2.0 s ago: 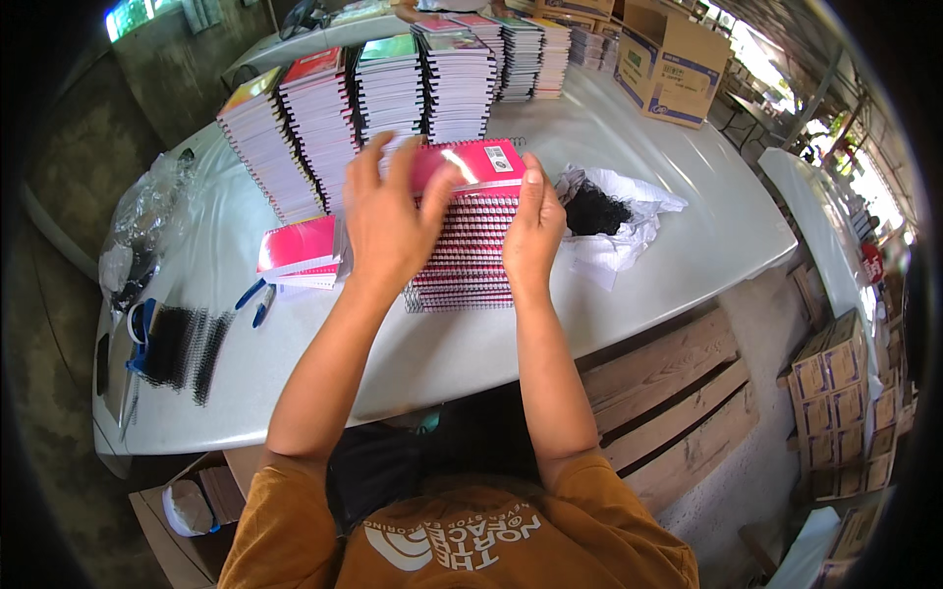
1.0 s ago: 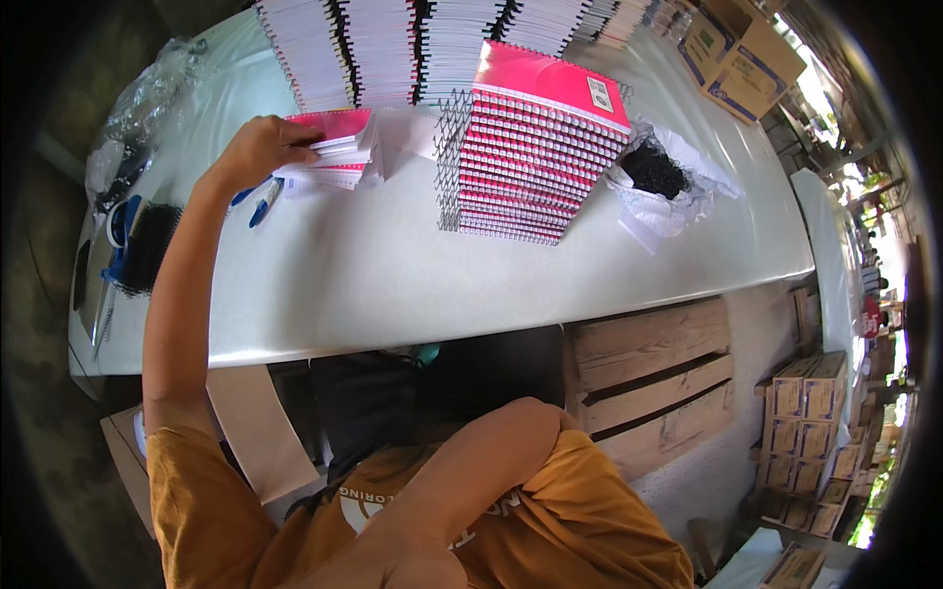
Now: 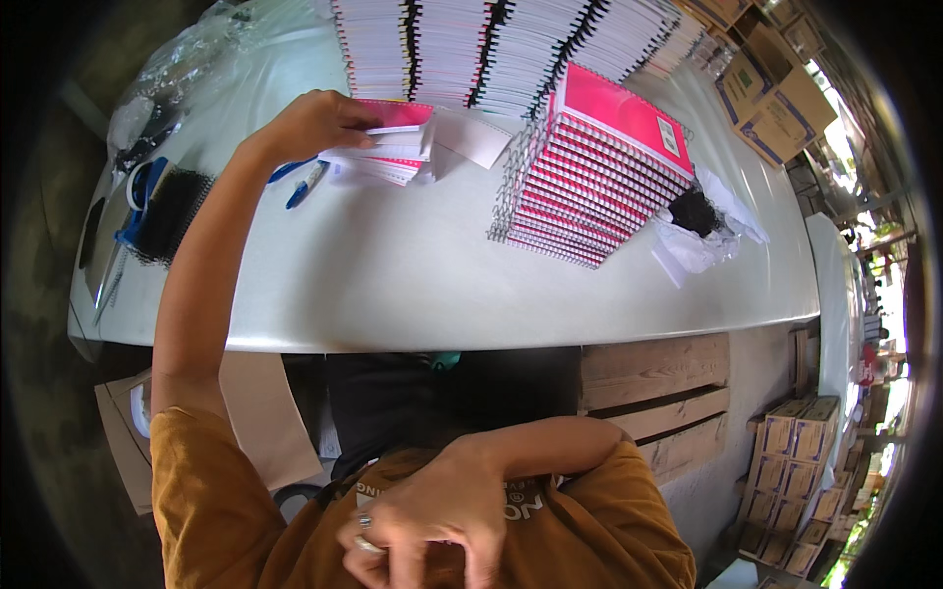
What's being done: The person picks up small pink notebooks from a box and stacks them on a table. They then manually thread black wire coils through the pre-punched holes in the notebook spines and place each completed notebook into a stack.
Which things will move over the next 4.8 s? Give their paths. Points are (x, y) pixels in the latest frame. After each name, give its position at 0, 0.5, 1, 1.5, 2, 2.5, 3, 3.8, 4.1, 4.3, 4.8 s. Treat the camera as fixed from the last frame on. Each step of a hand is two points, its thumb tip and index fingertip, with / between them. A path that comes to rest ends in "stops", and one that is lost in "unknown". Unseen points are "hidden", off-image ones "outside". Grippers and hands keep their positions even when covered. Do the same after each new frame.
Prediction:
pink notebook: (386, 116) (370, 62) (409, 267) (409, 270) (411, 261) (412, 265) (403, 309) (406, 344) (404, 327) (410, 297) (412, 297)
black wire coil: hidden hidden hidden (209, 224) (335, 253) (309, 262) (332, 280) (373, 309) (371, 297) (392, 283) (380, 279)
left hand: (361, 144)/(373, 121) (353, 107)/(354, 88) (371, 283)/(367, 242) (206, 210)/(199, 207) (340, 260)/(340, 254) (333, 232)/(327, 263) (387, 328)/(368, 263) (431, 342)/(351, 233) (437, 371)/(421, 306) (443, 385)/(438, 325) (454, 329)/(456, 303)
right hand: outside (488, 328)/(389, 319) (424, 283)/(422, 256) (430, 270)/(430, 251) (430, 269)/(420, 245) (431, 276)/(416, 252) (426, 311)/(406, 287) (407, 340)/(395, 305) (402, 331)/(399, 282) (418, 319)/(429, 257) (409, 324)/(439, 253)

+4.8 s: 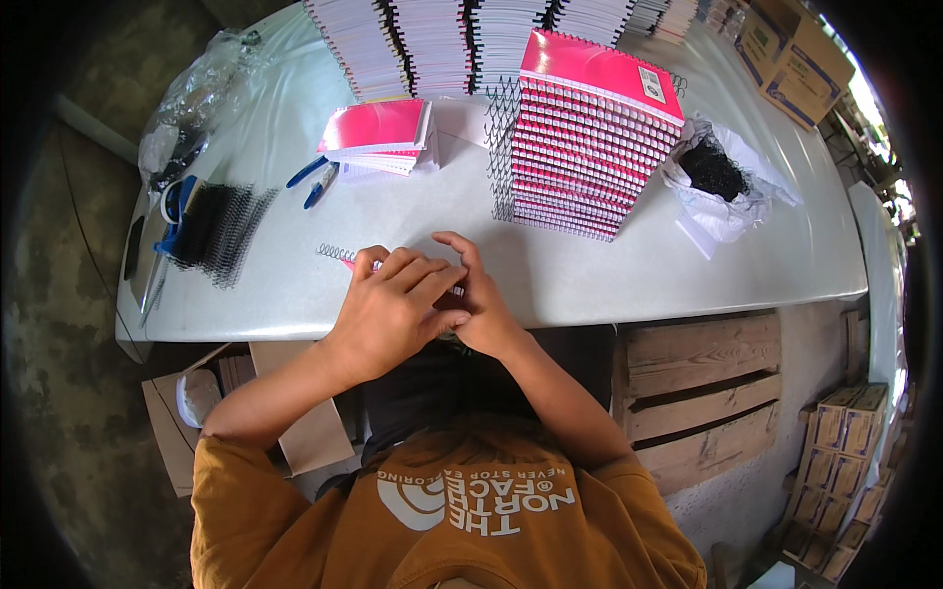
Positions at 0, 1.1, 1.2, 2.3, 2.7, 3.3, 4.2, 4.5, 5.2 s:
pink notebook: (413, 280) (600, 75) (602, 75) (617, 74) stops
pink notebook: (374, 125) (374, 125) (374, 125) (395, 120) (374, 95) (435, 256) (434, 248) (434, 246) (430, 260)
black wire coil: (380, 265) (595, 99) (597, 99) (608, 97) stops
left hand: (454, 309)/(453, 283) (518, 45)/(508, 54) (519, 45)/(510, 54) (372, 153)/(389, 122) (355, 130)/(357, 105) (345, 245)/(338, 220) (363, 232)/(362, 255) (364, 221)/(369, 247) (373, 254)/(372, 218)
right hand: (417, 307)/(441, 236) (665, 101)/(679, 79) (662, 103)/(681, 82) (433, 254)/(436, 224) (465, 231)/(449, 214) (447, 269)/(443, 245) (452, 256)/(441, 230) (453, 256)/(440, 231) (454, 265)/(430, 243)

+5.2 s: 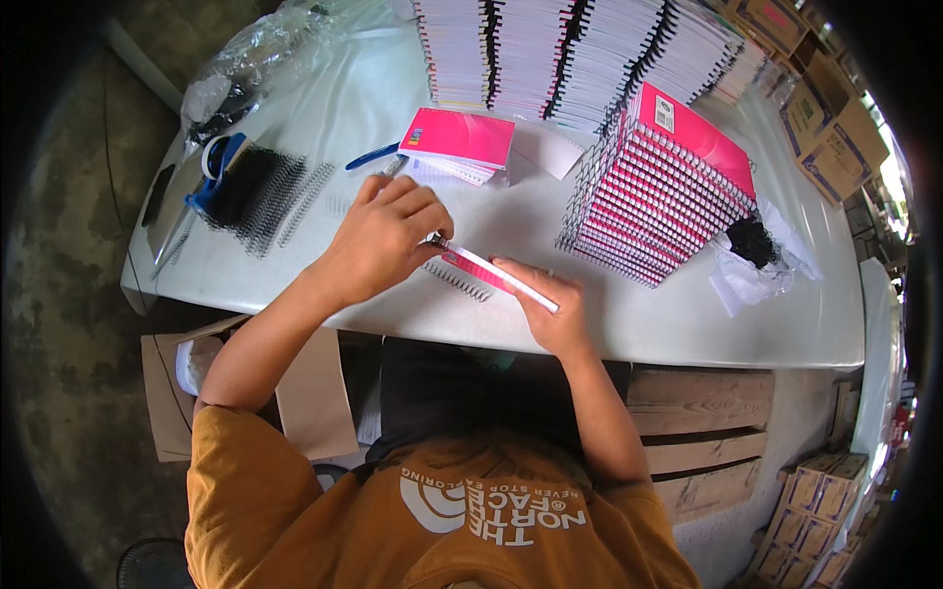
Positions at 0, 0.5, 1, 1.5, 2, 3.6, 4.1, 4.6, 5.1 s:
pink notebook: (495, 275) (465, 321) (464, 336) (451, 334) (442, 312) (720, 29) (694, 131) (687, 129) (696, 133)
black wire coil: (420, 233) (360, 264) (396, 291) (378, 289) (413, 289) (679, 54) (703, 111) stops
left hand: (439, 258)/(446, 221) (450, 375)/(427, 293) (458, 360)/(354, 239) (446, 393)/(381, 290) (457, 393)/(429, 301) (757, 98)/(747, 36) (665, 99)/(633, 92) (598, 75)/(591, 59) (498, 124)/(502, 96)
right hand: (513, 283)/(499, 259) (486, 327)/(466, 304) (485, 330)/(467, 308) (459, 338)/(449, 308) (444, 328)/(452, 270) (798, 181)/(788, 165) (736, 167)/(740, 177) (735, 171)/(742, 170) (745, 238)/(762, 226)

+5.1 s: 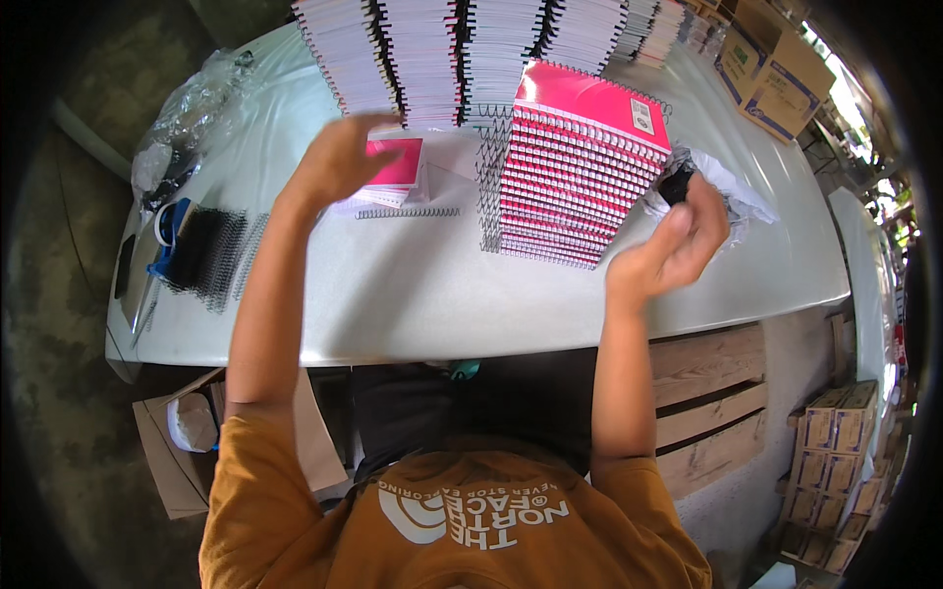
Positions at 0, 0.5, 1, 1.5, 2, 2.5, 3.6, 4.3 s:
pink notebook: (390, 162) (389, 159) (374, 125) (444, 283) (463, 276) (462, 276) (427, 305) (436, 285)
black wire coil: (408, 214) (408, 214) (408, 214) (408, 214) (416, 231) (390, 250) (357, 282) (357, 293)
left hand: (400, 147)/(401, 119) (370, 187)/(385, 161) (362, 158)/(365, 135) (422, 295)/(408, 246) (420, 236)/(413, 216) (392, 249)/(386, 270) (361, 280)/(366, 269) (361, 298)/(368, 283)
right hand: (659, 198)/(678, 181) (437, 291)/(432, 280) (461, 275)/(446, 263) (486, 289)/(476, 267) (476, 289)/(471, 262) (477, 289)/(469, 264) (447, 317)/(434, 289) (457, 295)/(446, 271)

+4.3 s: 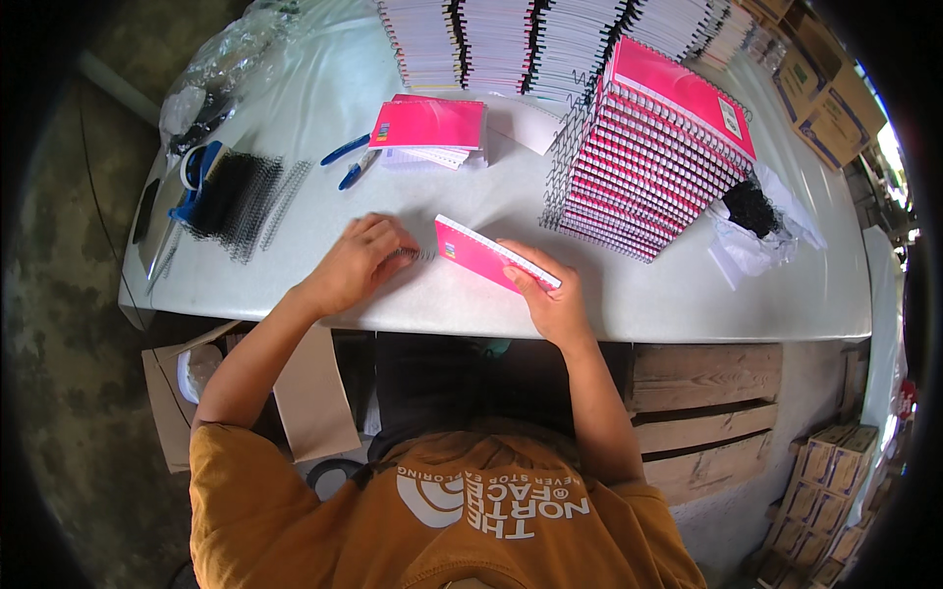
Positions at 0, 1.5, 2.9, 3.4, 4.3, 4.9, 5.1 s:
pink notebook: (492, 256) (435, 322) (447, 285) (455, 291) (673, 88) (682, 90) (682, 90)
black wire coil: (410, 255) (351, 287) (407, 265) (405, 271) (669, 112) stops
left hand: (403, 260)/(412, 245) (424, 317)/(347, 235) (466, 320)/(476, 292) (471, 318)/(478, 296) (609, 37)/(589, 52) (423, 143)/(439, 119) (426, 163)/(444, 143)
right hand: (509, 269)/(501, 242) (463, 322)/(442, 296) (448, 311)/(484, 226) (450, 309)/(479, 228) (752, 124)/(747, 112) (543, 243)/(553, 206) (523, 237)/(506, 217)

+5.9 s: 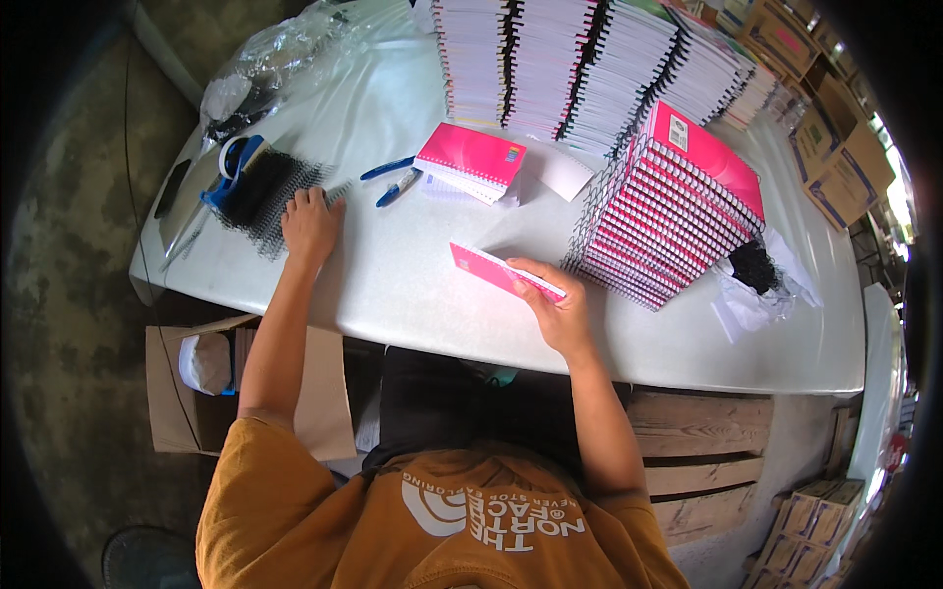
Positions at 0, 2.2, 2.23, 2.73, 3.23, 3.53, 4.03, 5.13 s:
pink notebook: (504, 274) (477, 337) (482, 344) (467, 318) (477, 322) (475, 318) (474, 320) (724, 217)
black wire coil: (324, 202) (426, 286) (427, 297) (456, 302) (446, 302) (451, 303) (454, 304) (808, 234)
left hand: (332, 201)/(320, 182) (464, 412)/(465, 328) (465, 413)/(466, 330) (483, 431)/(496, 361) (489, 338)/(498, 317) (499, 337)/(508, 313) (503, 348)/(509, 323) (659, 216)/(631, 128)
right hand: (514, 288)/(519, 251) (487, 347)/(483, 313) (486, 349)/(483, 312) (470, 343)/(495, 284) (475, 334)/(517, 262) (474, 331)/(523, 261) (466, 338)/(517, 261) (743, 279)/(758, 242)

